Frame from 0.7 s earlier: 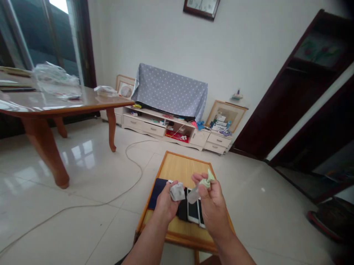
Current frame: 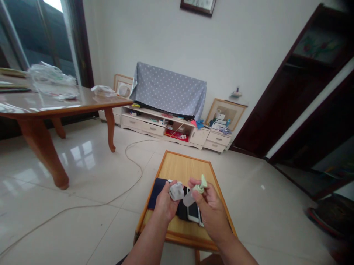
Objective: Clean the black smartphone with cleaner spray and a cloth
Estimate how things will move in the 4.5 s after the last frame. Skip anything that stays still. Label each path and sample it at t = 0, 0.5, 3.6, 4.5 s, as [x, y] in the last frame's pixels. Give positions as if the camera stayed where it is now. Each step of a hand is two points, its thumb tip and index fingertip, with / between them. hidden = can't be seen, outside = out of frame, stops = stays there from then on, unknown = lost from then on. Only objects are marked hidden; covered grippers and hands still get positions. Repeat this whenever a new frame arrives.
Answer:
small clear spray bottle: [194, 194] [191, 210] [188, 205] [191, 198]
right hand: [194, 189]/[193, 180] [190, 192]/[194, 178] [186, 181]/[183, 180] [190, 176]/[185, 173]

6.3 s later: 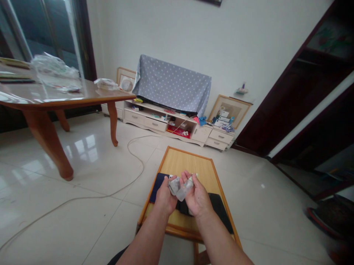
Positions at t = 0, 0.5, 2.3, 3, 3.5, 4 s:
small clear spray bottle: [185, 189] [185, 190] [188, 208] [187, 206] [188, 204] [192, 200]
right hand: [194, 174]/[191, 173] [194, 175]/[192, 173] [188, 183]/[182, 182] [187, 181]/[182, 181] [188, 180]/[181, 179] [193, 178]/[187, 175]

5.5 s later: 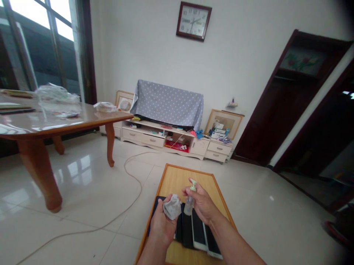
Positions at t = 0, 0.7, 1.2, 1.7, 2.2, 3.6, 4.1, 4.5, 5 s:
small clear spray bottle: [190, 199] [175, 167] [171, 169] stops
small grey-white cloth: [172, 207] [169, 203] [167, 202] [166, 200] [173, 202] [190, 211] [187, 218] [192, 239] outside
left hand: [163, 200]/[171, 195] [161, 194]/[167, 191] [159, 193]/[165, 191] [158, 193]/[164, 190] [166, 194]/[173, 191] [182, 200]/[190, 197] [184, 204]/[191, 202] [181, 217]/[193, 212] outside/[195, 241]
right hand: [189, 189]/[190, 179] [172, 162]/[177, 158] [168, 165]/[174, 160] [179, 167]/[182, 164] [195, 191]/[181, 191] [193, 205]/[193, 209] [191, 218]/[190, 219] [204, 231]/[202, 228] [237, 263]/[229, 260]

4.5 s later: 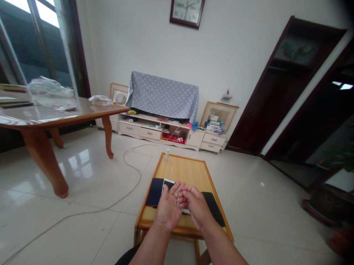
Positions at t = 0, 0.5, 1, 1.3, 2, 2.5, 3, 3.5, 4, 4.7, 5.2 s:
small grey-white cloth: [177, 200] [180, 221] [188, 234] [194, 238] [196, 249] [208, 252] [219, 254] outside [205, 234] [191, 224] [182, 214]
left hand: [169, 185]/[179, 182] [183, 214]/[178, 198] [183, 223]/[180, 211] [198, 247]/[192, 226] [215, 259]/[202, 231] [216, 260]/[211, 233] outside/[216, 247] outside/[217, 252] [203, 241]/[207, 225] [192, 230]/[200, 220] [180, 221]/[184, 207]
right hand: [185, 192]/[184, 191] [202, 204]/[197, 203] [202, 234]/[202, 229] [204, 244]/[203, 237] [210, 254]/[209, 251] [217, 258]/[206, 248] [258, 238]/[210, 221] [271, 224]/[229, 204] outside/[224, 213] outside/[226, 217] outside/[196, 225]

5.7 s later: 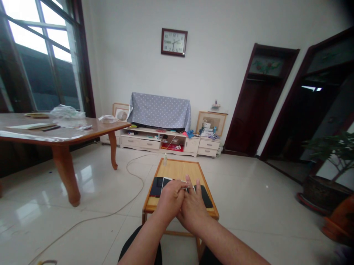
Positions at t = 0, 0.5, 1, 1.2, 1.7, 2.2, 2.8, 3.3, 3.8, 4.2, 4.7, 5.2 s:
small grey-white cloth: [172, 179] [176, 182] [180, 185] [175, 186] [182, 200] [185, 203] [204, 186] [204, 187] [206, 189] [200, 192] [192, 196] [180, 203]
large black smartphone: [206, 197] [206, 197] [206, 197] [206, 197] [206, 197] [206, 197] [206, 197] [202, 189] [204, 187] [207, 187] [200, 188] [182, 193]
left hand: [182, 190]/[190, 187] [185, 193]/[193, 193] [181, 187]/[182, 182] [174, 186]/[172, 182] [186, 204]/[185, 201] [184, 203]/[184, 203] [193, 196]/[190, 196] [206, 194]/[205, 193] [205, 190]/[202, 188] [212, 192]/[210, 189] [202, 188]/[203, 189] [178, 194]/[184, 196]
right hand: [174, 208]/[171, 184] [176, 208]/[169, 188] [176, 206]/[174, 190] [184, 192]/[180, 186] [186, 197]/[185, 200] [184, 203]/[183, 203] [207, 185]/[205, 187] [206, 186]/[205, 188] [208, 187]/[207, 190] [211, 187]/[209, 191] [205, 187]/[203, 191] [181, 203]/[180, 200]

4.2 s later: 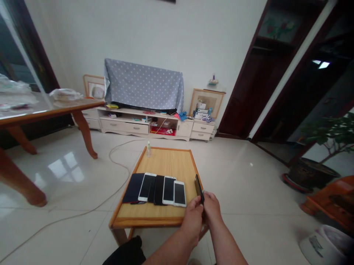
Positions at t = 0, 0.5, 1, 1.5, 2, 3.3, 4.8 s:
small grey-white cloth: [190, 201] [176, 215] [155, 236] [142, 252] [177, 216] [161, 171] [171, 186]
large black smartphone: [199, 190] [190, 195] [162, 212] [145, 230] [176, 218] [162, 173] [171, 191]
dark blue smartphone: [133, 188] [133, 188] [133, 188] [133, 188] [133, 188] [132, 173] [132, 173]
white smartphone: [147, 187] [147, 187] [147, 187] [147, 187] [147, 187] [145, 174] [143, 173]
slim black smartphone: [159, 189] [159, 189] [159, 189] [159, 189] [159, 189] [153, 174] [152, 173]
left hand: [207, 206]/[205, 197] [192, 203]/[195, 200] [152, 220]/[163, 219] [135, 235]/[140, 231] [165, 224]/[171, 219] [152, 184]/[146, 174] [153, 199]/[154, 191]
right hand: [205, 192]/[202, 194] [197, 197]/[194, 199] [154, 242]/[157, 227] [146, 254]/[149, 238] [184, 216]/[179, 211] [164, 169]/[163, 172] [176, 185]/[173, 187]

